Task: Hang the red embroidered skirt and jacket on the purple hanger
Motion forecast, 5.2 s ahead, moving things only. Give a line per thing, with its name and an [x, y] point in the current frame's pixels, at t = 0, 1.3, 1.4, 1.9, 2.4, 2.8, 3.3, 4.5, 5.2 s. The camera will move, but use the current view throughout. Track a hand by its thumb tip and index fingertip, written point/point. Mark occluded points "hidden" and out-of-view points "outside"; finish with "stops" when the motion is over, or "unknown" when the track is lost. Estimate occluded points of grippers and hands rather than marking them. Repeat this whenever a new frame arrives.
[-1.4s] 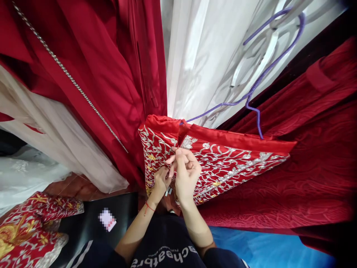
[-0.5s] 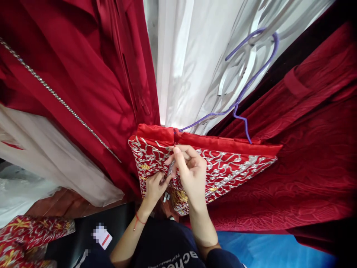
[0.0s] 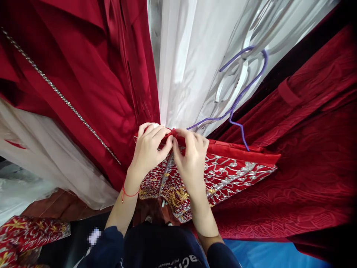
red embroidered skirt: [208, 177] [200, 171] [197, 171] [201, 172] [201, 176] [199, 177] [190, 193] [192, 181] [198, 175]
left hand: [172, 136]/[174, 135] [153, 172]/[158, 165] [159, 166]/[163, 157] [168, 158]/[169, 157] [170, 156]/[172, 154] [175, 153]/[174, 153] [173, 164]/[167, 163] [170, 169]/[168, 168] [173, 164]/[172, 169]
right hand: [176, 138]/[175, 130] [182, 194]/[173, 198] [185, 175]/[179, 173] [178, 165]/[175, 163] [171, 166]/[168, 164] [179, 173]/[183, 166] [177, 157]/[168, 140] [170, 161]/[172, 167] [177, 166]/[176, 170]

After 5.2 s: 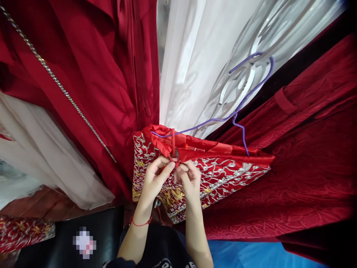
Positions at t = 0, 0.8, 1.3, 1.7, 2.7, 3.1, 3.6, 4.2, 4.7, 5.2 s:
red embroidered skirt: [198, 175] [197, 178] [190, 185] [190, 181] [193, 190] [193, 193] [193, 189] [186, 183] [191, 184] [198, 185]
left hand: [174, 163]/[172, 167] [168, 169]/[169, 172] [167, 156]/[167, 158] [162, 141]/[162, 143] [185, 172]/[179, 169] [184, 172]/[179, 165] [175, 152]/[173, 154] [154, 139]/[153, 139] [147, 138]/[145, 138] [146, 149]/[145, 149]
right hand: [177, 165]/[176, 169] [180, 174]/[178, 165] [187, 165]/[184, 165] [202, 160]/[200, 159] [190, 166]/[183, 157] [182, 168]/[173, 163] [186, 152]/[182, 149] [200, 148]/[198, 145] [202, 155]/[201, 155] [202, 163]/[201, 167]

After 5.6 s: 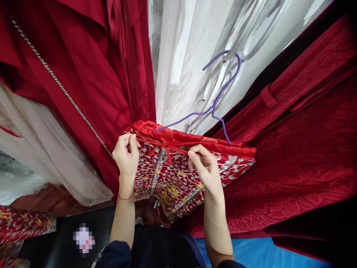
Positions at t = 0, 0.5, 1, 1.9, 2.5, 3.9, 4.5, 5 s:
red embroidered skirt: [180, 170] [179, 173] [176, 174] [177, 175] [177, 178] [178, 171] [186, 164] [197, 160]
left hand: [134, 136]/[135, 138] [151, 144]/[147, 134] [165, 139]/[168, 133] [159, 143]/[163, 133] [161, 139]/[165, 135] [139, 113]/[138, 117] [118, 165]/[118, 158] [55, 229]/[61, 224]
right hand: [189, 152]/[190, 158] [178, 154]/[183, 158] [182, 151]/[181, 153] [170, 141]/[168, 132] [170, 140]/[165, 134] [262, 148]/[257, 146] [252, 156]/[263, 150] [89, 217]/[89, 218]

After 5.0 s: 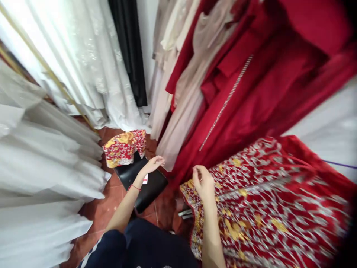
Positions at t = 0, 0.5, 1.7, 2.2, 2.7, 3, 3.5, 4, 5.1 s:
red embroidered skirt: [271, 205] [271, 205] [271, 205] [271, 205] [271, 205] [271, 205] [271, 205] [322, 230] [284, 215]
red and gold embroidered jacket: [124, 147] [123, 145] [145, 176] [178, 178] [197, 194] [209, 195] [208, 186] [210, 153] [252, 145]
purple hanger: [341, 165] [341, 165] [341, 165] [341, 165] [341, 165] [341, 165] [341, 165] [341, 165] outside
left hand: [164, 159]/[164, 159] [111, 136]/[110, 136] [142, 147]/[145, 154] [156, 184]/[162, 154] [175, 159]/[185, 148] [200, 153]/[198, 153] [220, 170]/[218, 136] [235, 120]/[221, 120] outside/[344, 136]
right hand: [196, 171]/[193, 171] [135, 168]/[134, 170] unknown

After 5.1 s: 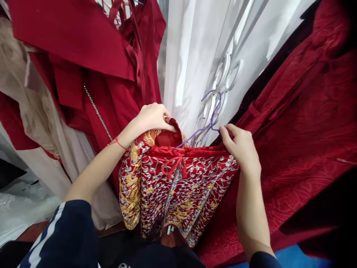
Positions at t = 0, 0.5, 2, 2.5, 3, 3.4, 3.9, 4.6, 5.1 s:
red and gold embroidered jacket: [142, 156] [160, 138] [186, 138] [189, 133] [190, 134] [181, 137] [161, 134] [194, 135] [189, 137]
left hand: [175, 128]/[168, 124] [191, 123]/[178, 123] [169, 135]/[162, 127] [163, 112]/[163, 117] [164, 109]/[166, 112] [147, 126]/[150, 121] [163, 117]/[162, 117] [152, 115]/[152, 116] [139, 115]/[140, 111]
right hand: [220, 127]/[218, 133] [208, 142]/[207, 146] unknown

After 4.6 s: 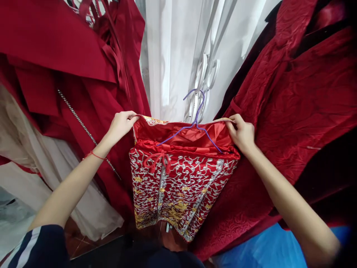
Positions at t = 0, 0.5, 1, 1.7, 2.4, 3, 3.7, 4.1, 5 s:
red and gold embroidered jacket: [181, 134] [177, 136] [210, 143] [207, 153] [189, 149] [179, 145] [187, 147] [180, 144] [154, 137]
left hand: [138, 117]/[138, 118] [124, 118]/[125, 114] [127, 143]/[117, 131] [114, 149]/[113, 146] [127, 171]/[122, 165] [106, 175]/[110, 171] [131, 142]/[131, 139] [126, 123]/[128, 120] [112, 133]/[113, 130]
right hand: [226, 121]/[226, 121] [228, 145]/[234, 151] [278, 150]/[298, 135] [279, 196]/[299, 188] [250, 174]/[246, 172] [148, 158]/[145, 154] [151, 135]/[152, 131] [148, 143]/[144, 137] [161, 136]/[173, 128]

